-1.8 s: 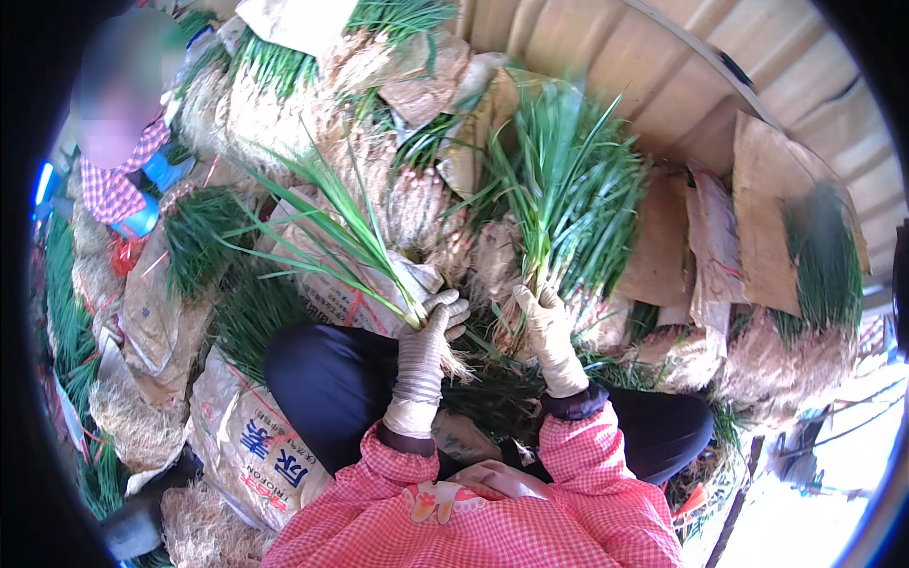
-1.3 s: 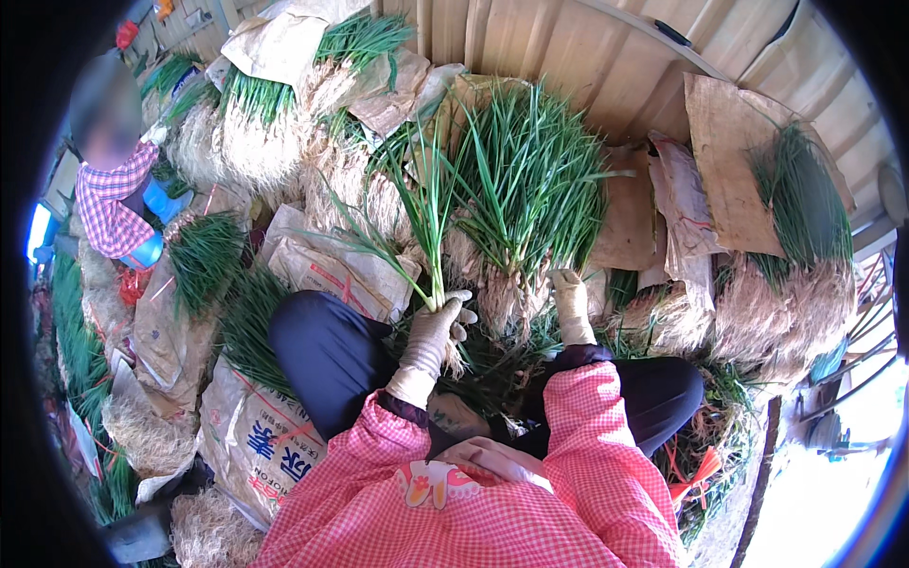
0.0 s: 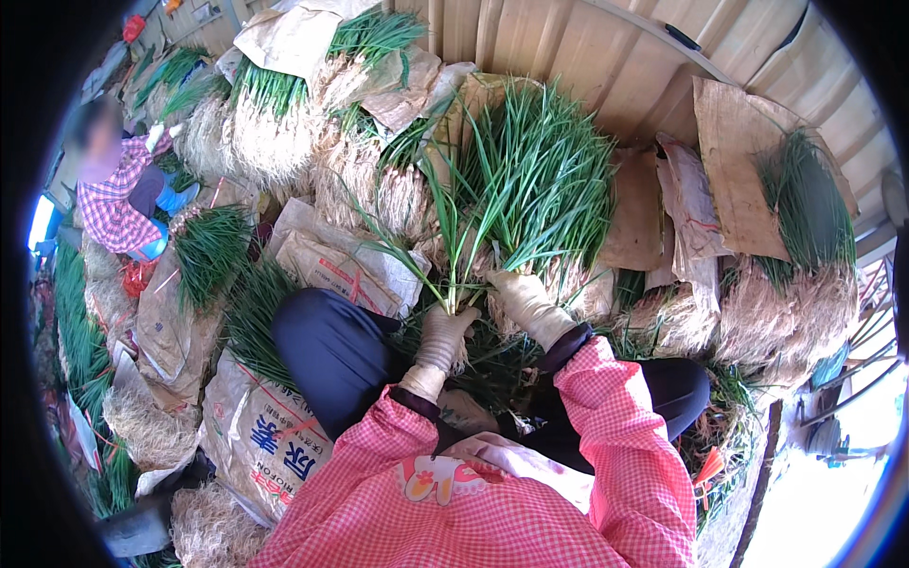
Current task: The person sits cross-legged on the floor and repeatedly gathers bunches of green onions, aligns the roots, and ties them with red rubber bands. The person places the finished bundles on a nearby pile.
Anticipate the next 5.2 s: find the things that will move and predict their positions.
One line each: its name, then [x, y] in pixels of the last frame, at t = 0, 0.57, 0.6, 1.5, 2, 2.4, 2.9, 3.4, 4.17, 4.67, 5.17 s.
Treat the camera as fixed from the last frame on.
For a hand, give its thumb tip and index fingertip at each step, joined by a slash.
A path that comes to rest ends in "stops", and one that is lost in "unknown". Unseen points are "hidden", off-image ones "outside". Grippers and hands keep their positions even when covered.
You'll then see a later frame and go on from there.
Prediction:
bunch of green onions: [452, 263] [380, 266] [375, 267] [445, 277] [445, 263] [456, 264] [403, 259] [417, 270] [451, 272] [454, 271] [404, 256]
left hand: [475, 310]/[472, 302] [426, 273]/[433, 257] [429, 272]/[436, 258] [479, 314]/[492, 315] [478, 313]/[482, 316] [481, 313]/[485, 318] [448, 286]/[448, 281] [463, 301]/[467, 299] [477, 320]/[479, 322] [481, 314]/[484, 325] [451, 287]/[458, 286]
right hand: [494, 287]/[490, 277] [523, 379]/[518, 365] [520, 380]/[513, 365] [515, 284]/[512, 282] [461, 286]/[455, 265] [538, 244]/[531, 246] [513, 350]/[510, 337] [515, 267]/[522, 269] [521, 259]/[515, 251] [481, 280]/[480, 280] [513, 298]/[519, 302]

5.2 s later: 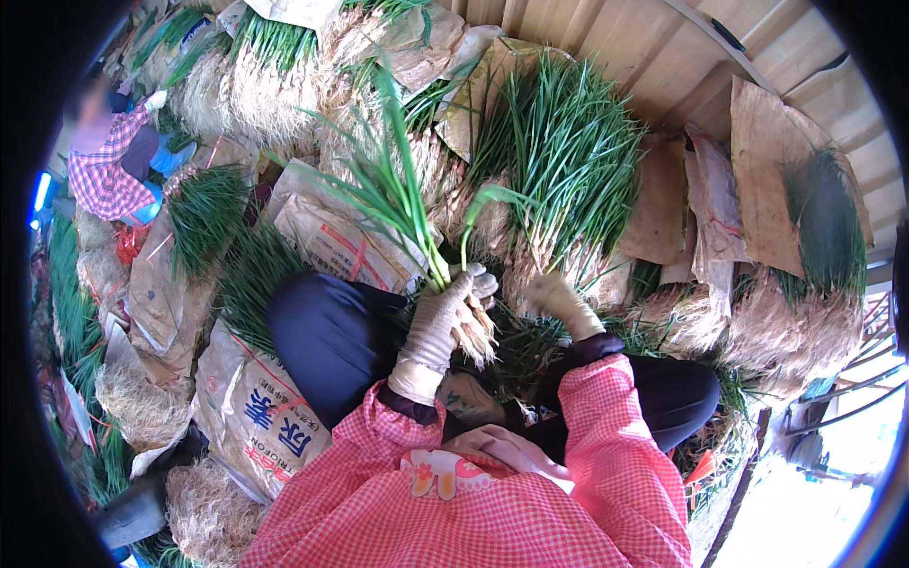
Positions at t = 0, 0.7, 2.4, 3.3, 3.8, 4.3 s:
bunch of green onions: [419, 234] [448, 239] [444, 245] [437, 238] [481, 244] [464, 240]
left hand: [469, 272]/[477, 271] [482, 288]/[486, 289] [480, 287]/[493, 288] [473, 291]/[477, 287] [478, 299]/[472, 300] [486, 289]/[492, 284]
right hand: [528, 281]/[534, 285] [482, 254]/[483, 250] [492, 302]/[492, 294] [527, 217]/[520, 225] [493, 278]/[501, 281] [527, 228]/[519, 234]

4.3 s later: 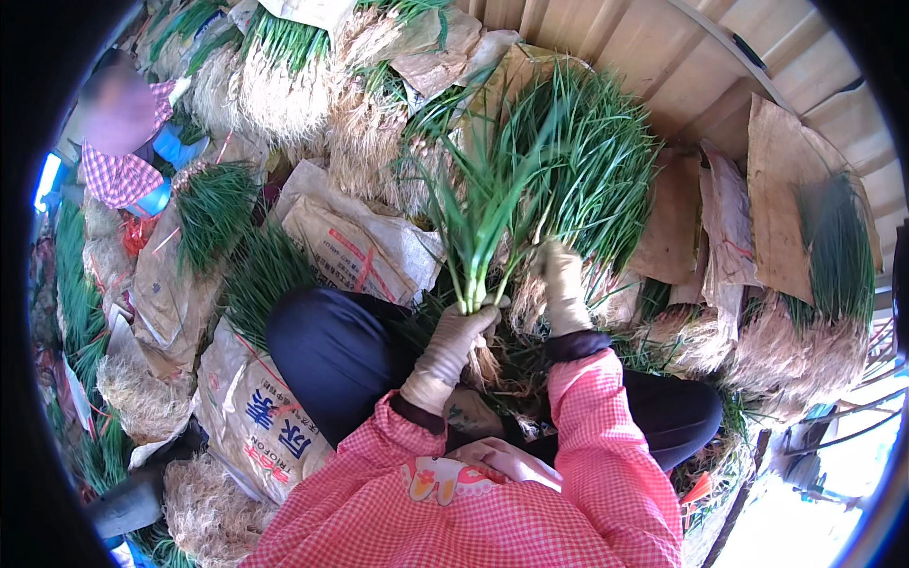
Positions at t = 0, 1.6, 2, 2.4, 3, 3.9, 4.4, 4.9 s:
bunch of green onions: [473, 256] [465, 271] [441, 263] [467, 262] [481, 265] [459, 268] [404, 270] [440, 251]
left hand: [494, 308]/[500, 302] [487, 308]/[503, 303] [483, 296]/[473, 301] [494, 308]/[504, 300] [502, 315]/[507, 321] [480, 305]/[497, 310] [420, 297]/[449, 302] [477, 293]/[478, 298]
right hand: [538, 244]/[529, 249] [524, 314]/[523, 304] [496, 370]/[490, 367] [557, 271]/[567, 278] [549, 290]/[544, 294] [569, 258]/[558, 267] [640, 178]/[636, 183] [508, 265]/[523, 267]

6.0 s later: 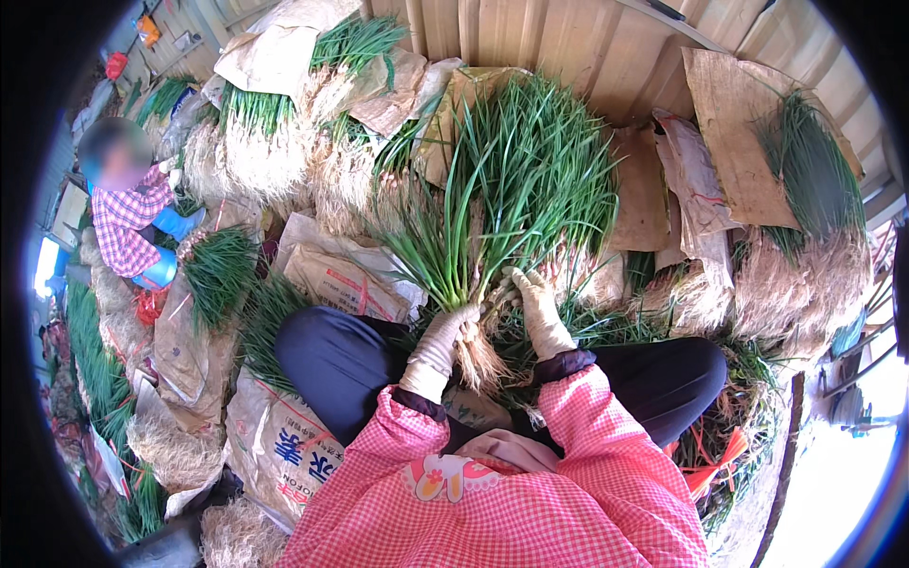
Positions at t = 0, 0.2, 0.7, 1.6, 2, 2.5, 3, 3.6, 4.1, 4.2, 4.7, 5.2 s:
bunch of green onions: [449, 266] [451, 264] [462, 270] [432, 261] [449, 267] [442, 267] [439, 273] [431, 270] [440, 278] [413, 271] [419, 271] [442, 266]
left hand: [479, 309]/[480, 311] [484, 316]/[481, 306] [481, 307]/[490, 307] [452, 306]/[462, 301] [481, 317]/[479, 318] [477, 319]/[473, 317] [472, 318]/[471, 313] [463, 315]/[461, 309] [458, 317]/[469, 308] [426, 311]/[443, 300] [448, 301]/[456, 302] [480, 313]/[485, 304]
right hand: [515, 271]/[507, 273] [517, 267]/[510, 276] [531, 271]/[524, 271] [543, 255]/[536, 257] [504, 265]/[498, 258] [479, 288]/[499, 289] [522, 270]/[514, 275] [519, 329]/[521, 324] [520, 220]/[509, 222] [571, 189]/[563, 186] [518, 257]/[535, 271] [552, 240]/[544, 246]

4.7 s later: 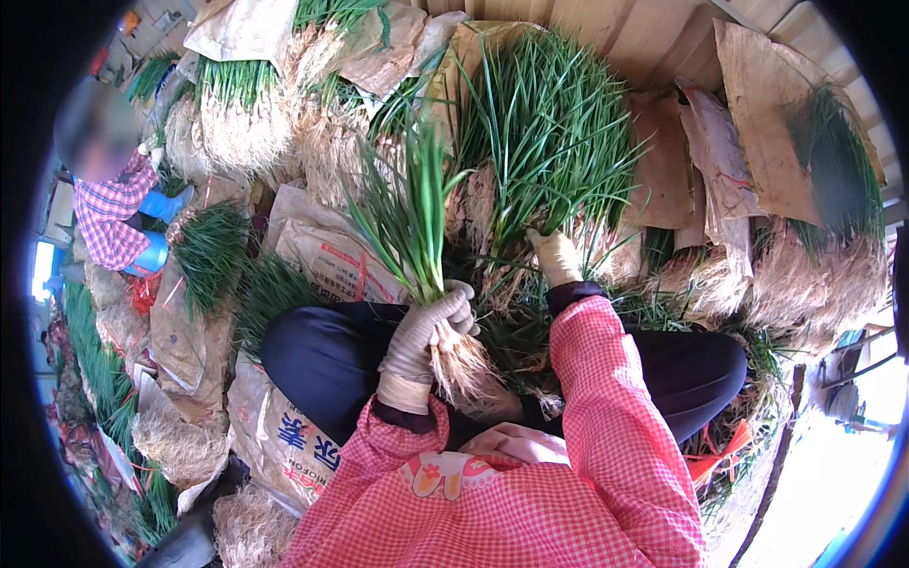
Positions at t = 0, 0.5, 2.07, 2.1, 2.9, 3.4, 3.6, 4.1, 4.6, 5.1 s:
bunch of green onions: [422, 258] [448, 248] [383, 244] [382, 243] [406, 234] [453, 237] [446, 241] [404, 246] [417, 239] [447, 249]
left hand: [456, 293]/[465, 292] [492, 303]/[497, 290] [452, 275]/[446, 268] [453, 275]/[448, 268] [464, 289]/[464, 281] [495, 282]/[489, 284] [489, 290]/[494, 285] [430, 281]/[447, 258] [472, 281]/[469, 279] [486, 291]/[491, 294]
right hand: [530, 230]/[548, 244] [574, 221]/[564, 226] [496, 311]/[506, 304] [485, 296]/[495, 288] [488, 224]/[485, 233] [509, 255]/[505, 263] [549, 245]/[545, 249] [497, 275]/[494, 266] [518, 251]/[520, 260] [551, 267]/[560, 267]

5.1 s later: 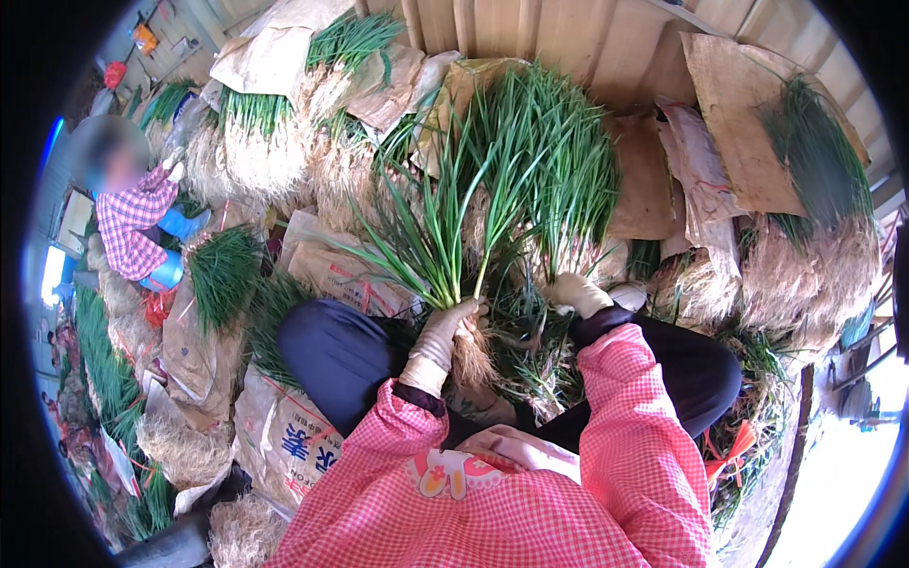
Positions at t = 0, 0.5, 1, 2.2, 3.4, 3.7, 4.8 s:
bunch of green onions: [440, 263] [453, 264] [402, 254] [382, 248] [434, 269] [436, 267] [446, 259]
left hand: [475, 299]/[482, 304] [481, 310]/[476, 318] [460, 296]/[454, 270] [442, 286]/[442, 278] [479, 300]/[477, 309] [478, 307]/[481, 301] [478, 294]/[487, 292]
right hand: [539, 280]/[549, 281] [478, 266]/[487, 269] [552, 334]/[559, 335] [549, 413]/[547, 401] [485, 272]/[489, 279] [543, 287]/[543, 292] [493, 275]/[491, 274]

